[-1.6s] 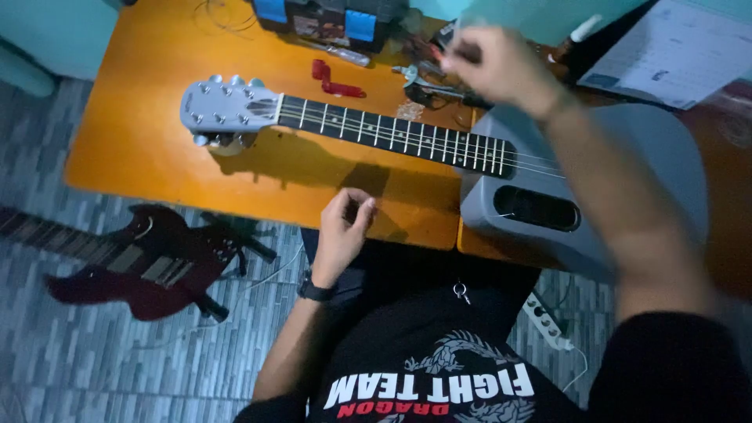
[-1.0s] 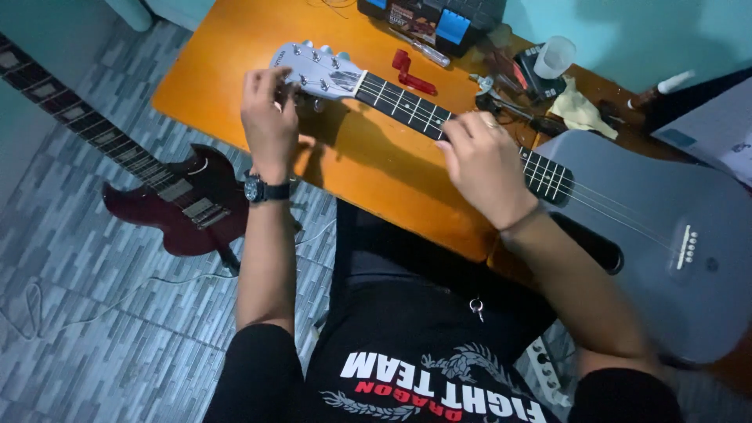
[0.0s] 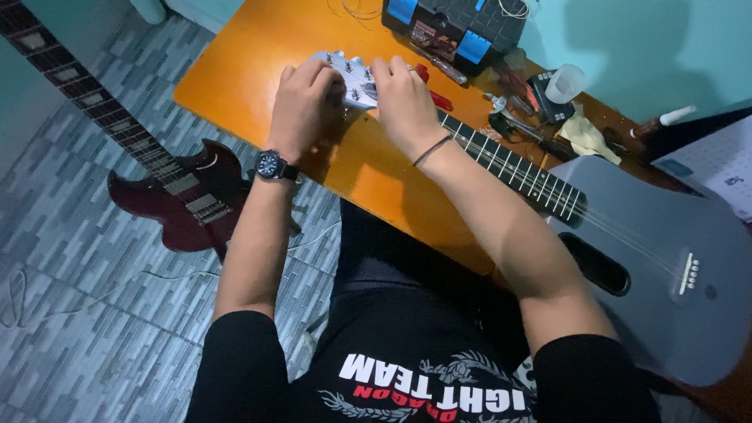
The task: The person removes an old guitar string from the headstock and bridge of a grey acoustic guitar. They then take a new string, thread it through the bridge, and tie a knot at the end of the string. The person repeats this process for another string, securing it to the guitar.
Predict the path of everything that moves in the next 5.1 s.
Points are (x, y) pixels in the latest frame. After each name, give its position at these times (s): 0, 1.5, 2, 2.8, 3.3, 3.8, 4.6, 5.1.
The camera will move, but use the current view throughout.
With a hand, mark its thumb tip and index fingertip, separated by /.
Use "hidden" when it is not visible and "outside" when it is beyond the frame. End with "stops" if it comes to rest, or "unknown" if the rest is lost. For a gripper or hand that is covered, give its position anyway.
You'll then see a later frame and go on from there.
bronze guitar string: hidden hidden (475, 145) (603, 201) stops
metal pliers: hidden hidden hidden hidden (530, 99) (579, 167) (683, 310) (664, 304)
left hand: (343, 86)/(338, 84) (361, 106)/(351, 83) (376, 78)/(387, 76) (597, 231)/(620, 221) (556, 236)/(561, 228) (610, 244)/(614, 238) (675, 274)/(669, 274) (668, 273)/(662, 273)
right hand: (372, 108)/(375, 75) (359, 64)/(362, 64) (495, 205)/(493, 169) (627, 173)/(623, 163) (532, 146)/(539, 129) unknown

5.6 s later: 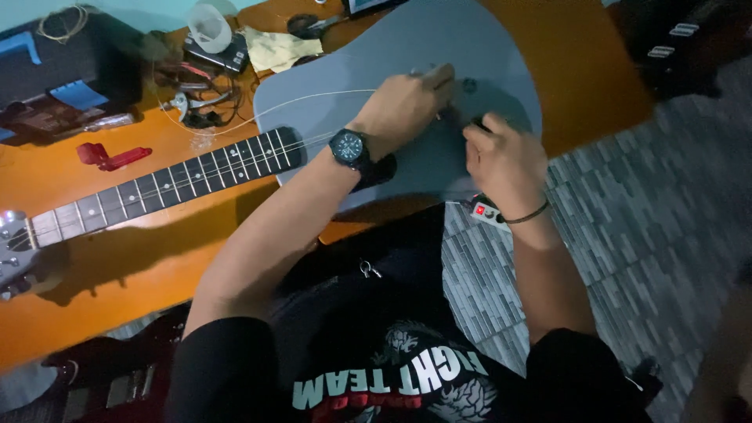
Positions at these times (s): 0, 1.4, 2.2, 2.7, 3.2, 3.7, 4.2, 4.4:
bronze guitar string: (303, 98) (141, 38) (9, 139) (28, 74) (145, 167) (85, 232) (196, 246) (209, 235)
metal pliers: (463, 122) outside (278, 54) hidden hidden hidden hidden hidden
left hand: (439, 97)/(446, 96) (87, 62)/(97, 70) (64, 128)/(55, 116) (100, 134)/(87, 137) (132, 205)/(141, 224) outside (169, 252)/(207, 249) (183, 260)/(216, 255)
right hand: (482, 132)/(474, 148) (213, 10)/(226, 9) (266, 54)/(264, 52) (141, 85)/(50, 65) (128, 165)/(71, 165) (150, 129)/(115, 146) (170, 275)/(180, 255) (178, 210)/(169, 202)

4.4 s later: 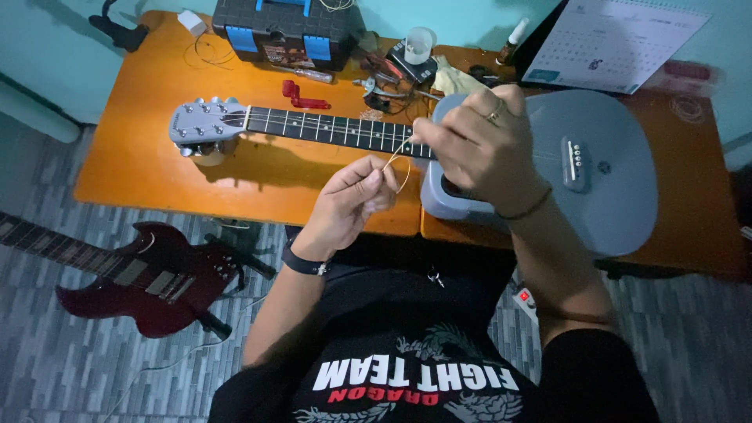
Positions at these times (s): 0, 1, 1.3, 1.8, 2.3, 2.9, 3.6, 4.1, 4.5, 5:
bronze guitar string: (399, 165) (411, 203) (403, 209) (397, 193) (406, 206) (408, 201) (418, 207) (416, 206) (399, 199) (415, 196)
left hand: (376, 172)/(396, 181) (403, 209)/(411, 219) (395, 212)/(400, 221) (412, 209)/(402, 215) (399, 206)/(405, 227) (392, 193)/(395, 204) (398, 209)/(397, 225) (423, 230)/(402, 221) (394, 189)/(393, 182) (375, 197)/(379, 198)
right hand: (414, 132)/(410, 125) (438, 201)/(446, 202) (403, 202)/(415, 178) (410, 231)/(425, 237) (413, 218)/(407, 213) (431, 182)/(416, 184) (453, 176)/(438, 176) (436, 183)/(424, 182) (417, 192)/(405, 190) (441, 184)/(428, 179)

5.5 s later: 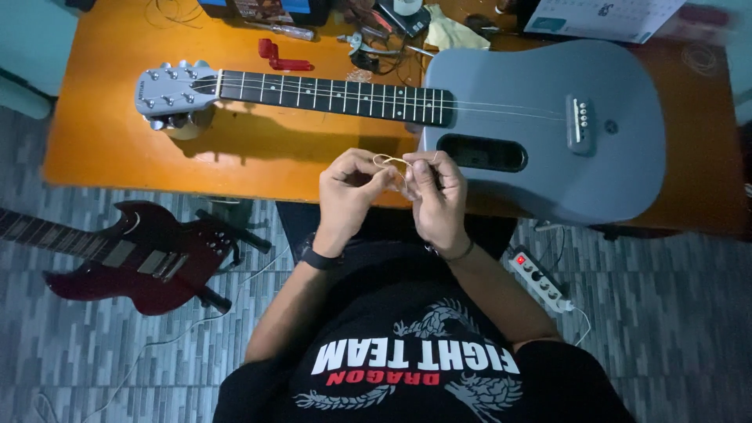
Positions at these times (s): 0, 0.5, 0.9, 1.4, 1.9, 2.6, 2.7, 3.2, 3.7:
bronze guitar string: (392, 166) (394, 168) (420, 155) (412, 168) (393, 206) (384, 219) (387, 216) (381, 183) (375, 158)
left hand: (396, 172)/(385, 175) (394, 176)/(397, 172) (416, 176)/(412, 171) (409, 198)/(412, 177) (394, 236)/(403, 231) (398, 244)/(400, 246) (402, 244)/(403, 244) (372, 186)/(357, 198) (364, 170)/(360, 162)
right hand: (420, 163)/(409, 156) (424, 155)/(411, 148) (450, 134)/(438, 126) (439, 148)/(429, 142) (398, 173)/(389, 171) (387, 189)/(377, 161) (389, 190)/(376, 166) (406, 179)/(397, 173) (402, 153)/(393, 144)

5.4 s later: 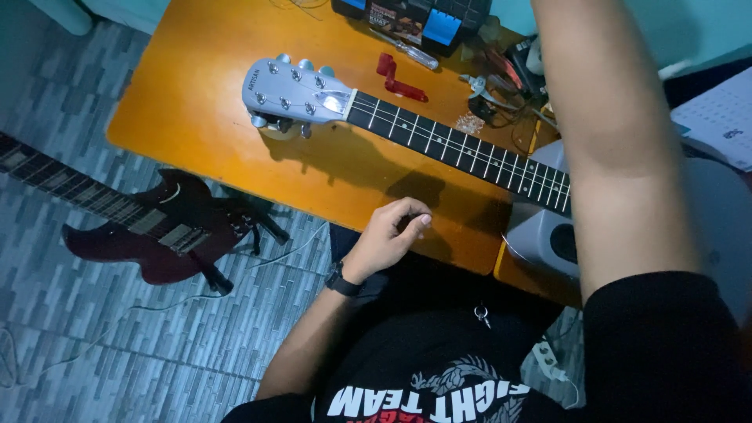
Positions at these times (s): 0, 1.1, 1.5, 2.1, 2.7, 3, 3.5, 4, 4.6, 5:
thin guitar string: hidden hidden hidden hidden hidden hidden hidden hidden (506, 156) (529, 163)
left hand: (429, 217)/(431, 217) (429, 223)/(431, 221) (428, 225)/(430, 224) (427, 227)/(430, 226) (267, 150)/(259, 150) (263, 106)/(243, 97) (247, 101)/(250, 101) (260, 105)/(259, 104) (266, 128)/(259, 122) (270, 136)/(264, 129)

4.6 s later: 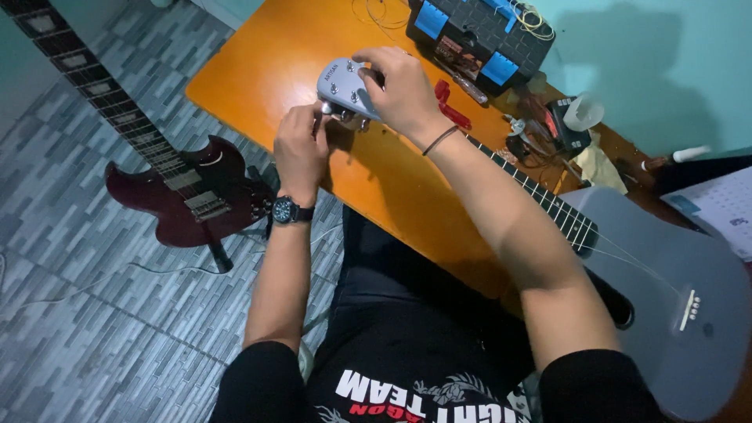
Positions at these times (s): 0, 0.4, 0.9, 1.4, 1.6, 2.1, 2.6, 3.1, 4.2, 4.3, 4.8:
thin guitar string: (529, 195) (551, 203) (518, 189) (619, 241) (617, 235) (611, 223) stops
metal pliers: hidden hidden hidden (642, 196) (642, 196) (578, 174) outside (745, 370) (696, 344) (699, 344) (748, 365)
left hand: (325, 117)/(321, 110) (330, 124)/(327, 117) (466, 140)/(471, 131) (611, 260)/(638, 248) (624, 271)/(640, 254) (587, 252)/(596, 238) (639, 280)/(669, 271) (665, 310)/(678, 312) (687, 313)/(688, 319) (685, 312)/(691, 318) (702, 319)/(714, 320)
right hand: (363, 72)/(356, 58) (397, 83)/(391, 70) (561, 213)/(583, 174) (728, 331)/(726, 322) (689, 229)/(689, 225) (583, 184)/(576, 181) outside (694, 375)/(695, 350) (663, 348)/(647, 346) (661, 345)/(650, 348) (698, 349)/(716, 339)

